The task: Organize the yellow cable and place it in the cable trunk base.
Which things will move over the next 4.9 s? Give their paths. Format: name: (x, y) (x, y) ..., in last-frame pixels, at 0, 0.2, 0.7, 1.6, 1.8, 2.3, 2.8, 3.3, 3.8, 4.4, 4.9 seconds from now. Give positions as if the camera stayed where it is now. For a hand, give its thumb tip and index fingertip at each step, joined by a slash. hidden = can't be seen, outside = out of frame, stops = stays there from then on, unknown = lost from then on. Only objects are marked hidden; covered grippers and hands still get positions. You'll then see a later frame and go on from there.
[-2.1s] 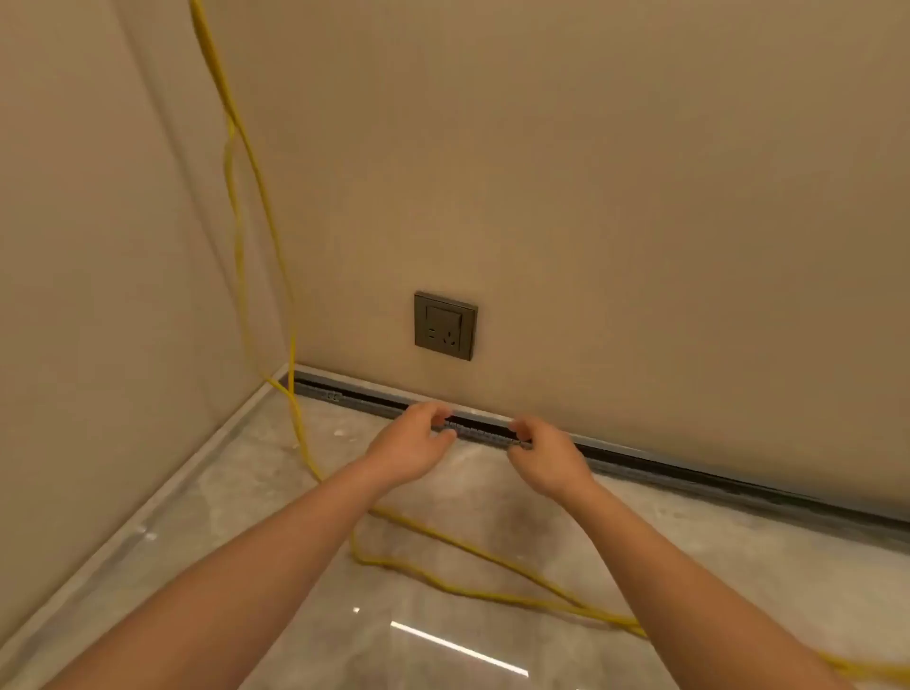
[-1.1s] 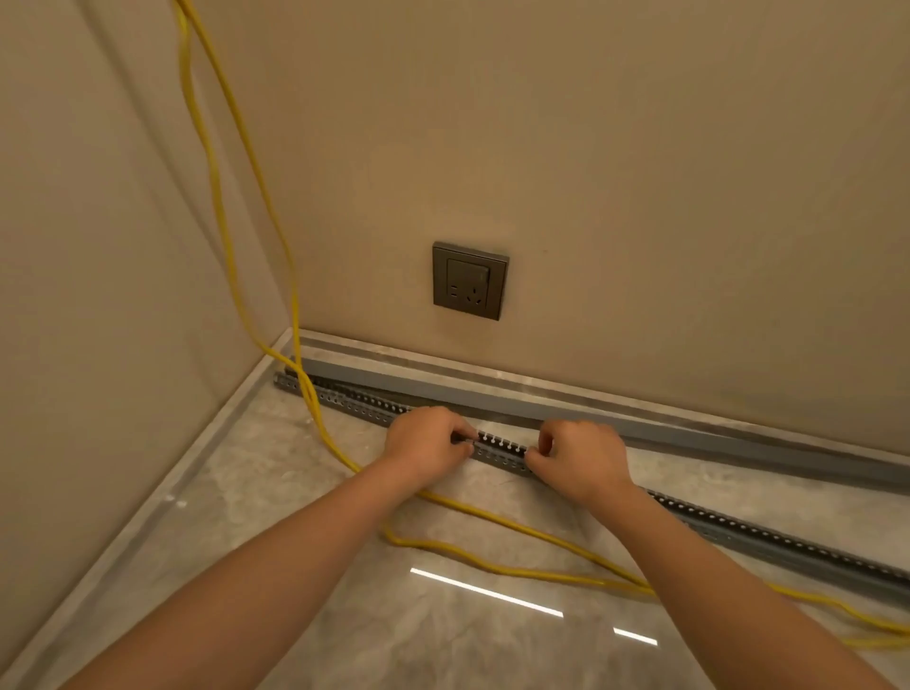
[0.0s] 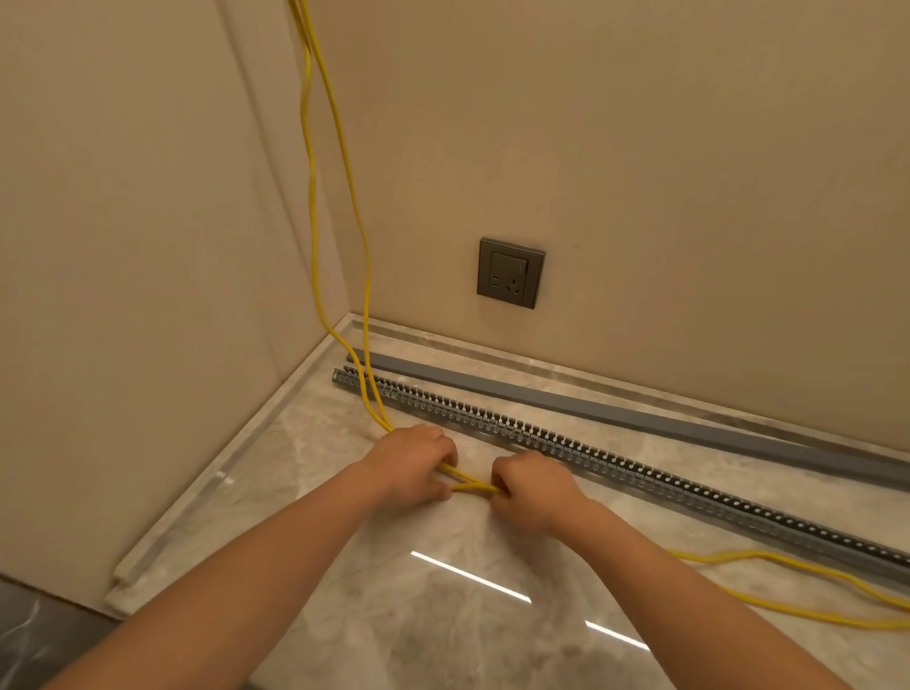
yellow cable: (476, 487) (475, 460) (446, 368) (410, 399) (406, 401) (406, 402) (406, 401) (515, 440) (520, 441) (535, 443) (565, 456)
left hand: (453, 491)/(454, 460) (456, 467)/(431, 468) (419, 359)/(410, 354) (385, 380)/(385, 380) (380, 378)/(382, 378) (332, 373)/(348, 365) (348, 361)/(346, 359) (329, 369)/(340, 371) (337, 357)/(344, 355) (325, 367)/(343, 365) (419, 398)/(428, 392)
right hand: (490, 490)/(498, 487) (494, 462)/(498, 472) (461, 367)/(457, 370) (432, 395)/(423, 397) (435, 398)/(420, 403) (418, 400)/(412, 393) (416, 401)/(403, 385) (371, 396)/(360, 376) (380, 398)/(358, 377) (401, 398)/(385, 378) (452, 419)/(437, 415)

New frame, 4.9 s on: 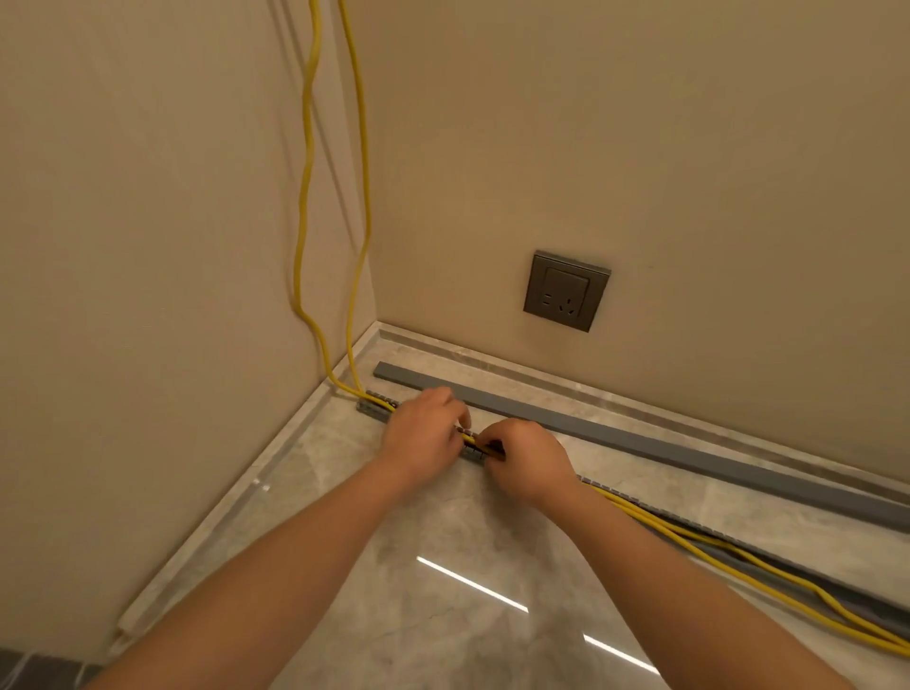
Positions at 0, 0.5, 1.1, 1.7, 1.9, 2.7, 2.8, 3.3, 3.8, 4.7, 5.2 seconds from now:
yellow cable: (619, 502) (664, 527) (700, 544) (809, 589) (839, 607) (691, 538) (698, 541) (762, 563) (771, 562) (708, 544) (763, 566)
left hand: (455, 428)/(465, 420) (498, 455)/(478, 438) (534, 478)/(544, 465) (578, 492)/(579, 487) (587, 497)/(587, 490) (651, 540)/(639, 508) (671, 541)/(666, 509) (724, 549)/(704, 536) (716, 543)/(703, 531) (826, 589)/(818, 564) (821, 618)/(827, 579)
right hand: (492, 454)/(474, 447) (549, 475)/(537, 460) (592, 489)/(584, 496) (682, 529)/(665, 521) (704, 537)/(682, 528) (724, 543)/(712, 528) (726, 546)/(724, 533) (793, 581)/(778, 559) (862, 589)/(819, 566) (875, 615)/(807, 573) outside

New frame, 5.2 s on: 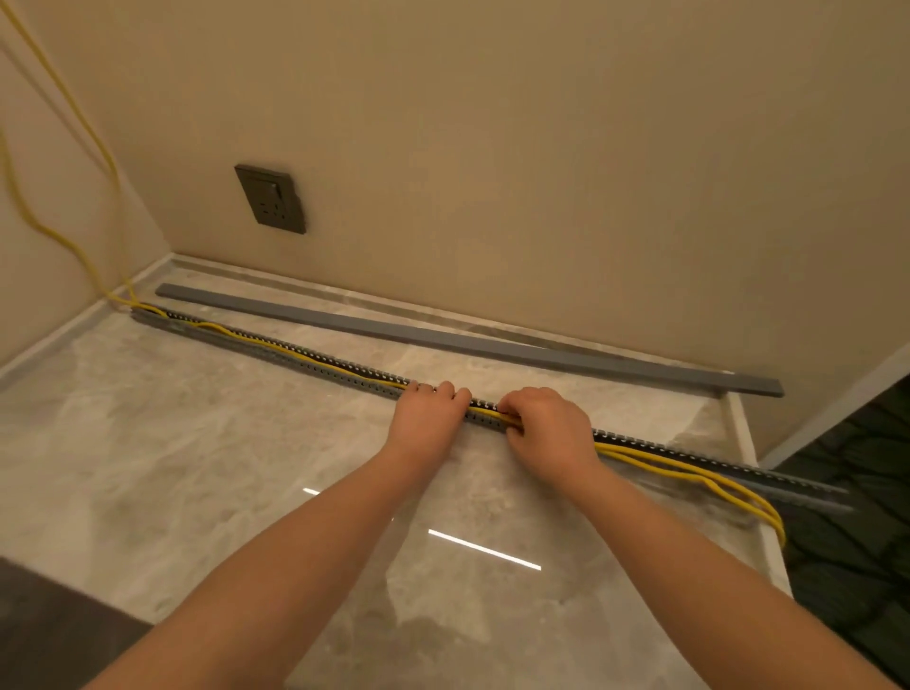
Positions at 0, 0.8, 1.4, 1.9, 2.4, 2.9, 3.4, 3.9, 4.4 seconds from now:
yellow cable: (391, 386) (382, 383) (408, 388) (415, 392) (426, 396) (427, 395) (426, 396) (440, 401) (455, 405)
left hand: (442, 422)/(454, 395) (458, 410)/(458, 398) (513, 427)/(517, 424) (532, 428)/(532, 427) (532, 425)/(535, 429) (534, 430)/(536, 431) (603, 442)/(601, 443) (590, 441)/(597, 437) (588, 445)/(602, 438)
right hand: (517, 423)/(500, 409) (553, 427)/(525, 419) (561, 428)/(545, 418) (627, 448)/(614, 434) (633, 434)/(622, 426) (645, 447)/(617, 441) (643, 453)/(620, 447) (680, 467)/(689, 460) (710, 504)/(717, 508)

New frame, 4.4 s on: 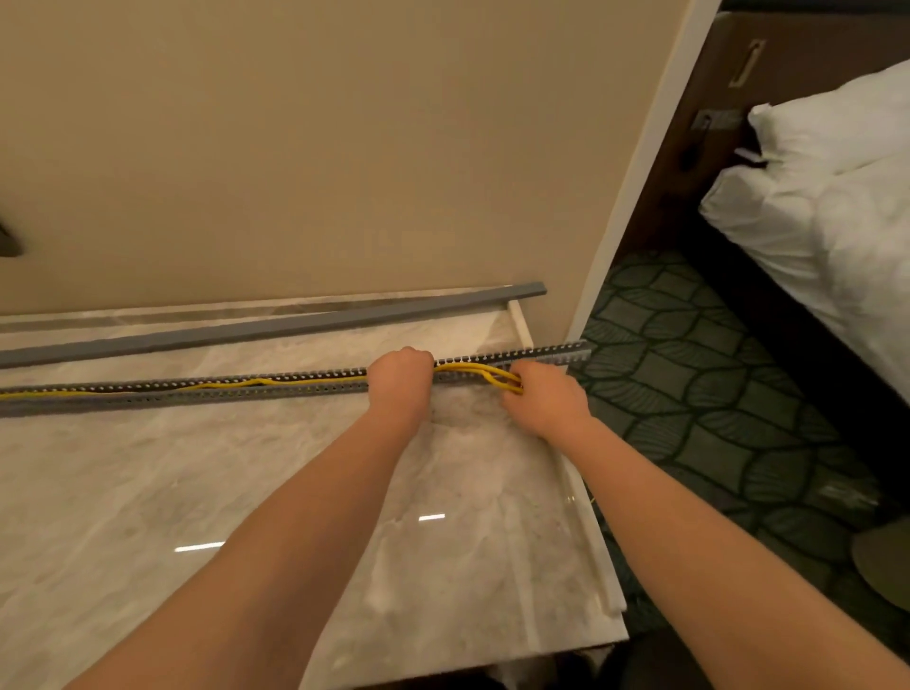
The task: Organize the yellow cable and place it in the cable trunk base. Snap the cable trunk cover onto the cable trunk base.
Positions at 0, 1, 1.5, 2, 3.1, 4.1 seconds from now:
yellow cable: (249, 383) (249, 382) (246, 384) (234, 384) (218, 388) (218, 388)
gray cable trunk cover strip: (242, 331) (242, 331) (242, 331) (242, 331) (234, 336) (233, 349)
left hand: (402, 379)/(415, 370) (432, 376)/(434, 373) (425, 375)/(429, 376) (416, 379)/(422, 376) (263, 349)/(276, 336) (330, 315)/(325, 335)
right hand: (504, 390)/(509, 392) (550, 332)/(541, 336) (555, 341)/(543, 347) (539, 359)/(538, 351) (325, 323)/(303, 307) (383, 327)/(379, 314)

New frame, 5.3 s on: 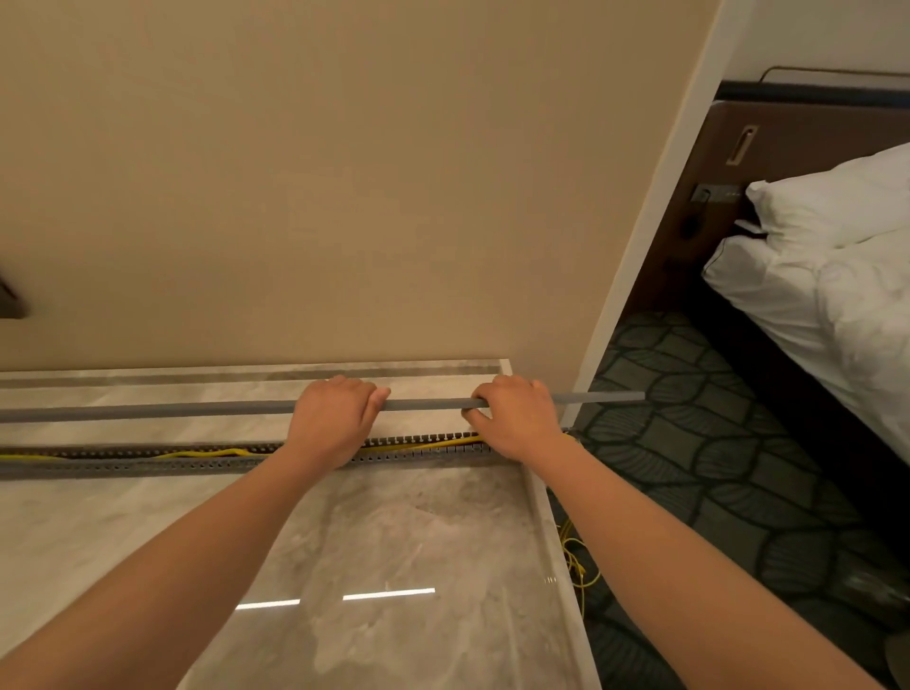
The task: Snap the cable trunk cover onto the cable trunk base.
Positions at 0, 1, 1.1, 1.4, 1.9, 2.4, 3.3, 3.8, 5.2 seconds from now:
gray slotted cable trunk base: (213, 461) (213, 461) (213, 461) (213, 461) (231, 462) (249, 459) (247, 461) (231, 461) (216, 473)
gray cable trunk cover strip: (242, 408) (270, 431) (272, 431) (278, 443) (303, 446) (335, 443) (331, 446) (309, 448) (283, 446)
left hand: (381, 388)/(365, 414) (441, 417)/(436, 424) (436, 419)/(431, 425) (431, 432)/(427, 436) (541, 445)/(518, 431) (564, 440)/(553, 424) (561, 443)/(555, 421) (539, 449)/(550, 420) (521, 453)/(511, 435)
right hand: (466, 405)/(475, 404) (532, 413)/(530, 422) (524, 421)/(525, 425) (534, 458)/(525, 427) (557, 456)/(552, 422) (565, 450)/(559, 421) (566, 446)/(550, 434) (563, 446)/(549, 431) (539, 451)/(540, 451)

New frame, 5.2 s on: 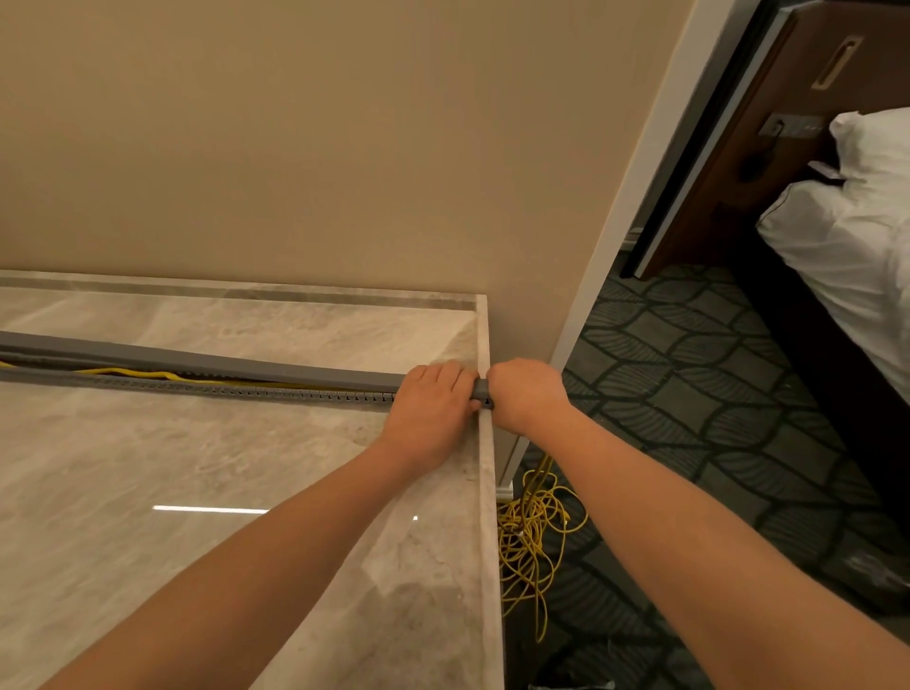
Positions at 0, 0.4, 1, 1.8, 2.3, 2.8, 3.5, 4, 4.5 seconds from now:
gray slotted cable trunk base: (185, 388) (195, 387) (178, 391) (179, 373) (178, 374) (112, 376) (75, 366) outside (13, 368)
gray cable trunk cover strip: (185, 363) (195, 364) (178, 370) (178, 352) (177, 352) (109, 349) (51, 341) outside outside
left hand: (476, 398)/(469, 378) (471, 401)/(466, 380) (476, 413)/(465, 388) (473, 385)/(475, 361) (475, 391)/(473, 353) (337, 379)/(337, 324) (16, 368)/(21, 309) outside outside
right hand: (500, 398)/(500, 397) (497, 396)/(499, 397) (505, 436)/(508, 428) (484, 391)/(482, 373) (484, 395)/(479, 379) (354, 381)/(349, 346) (66, 355)/(77, 325) outside outside

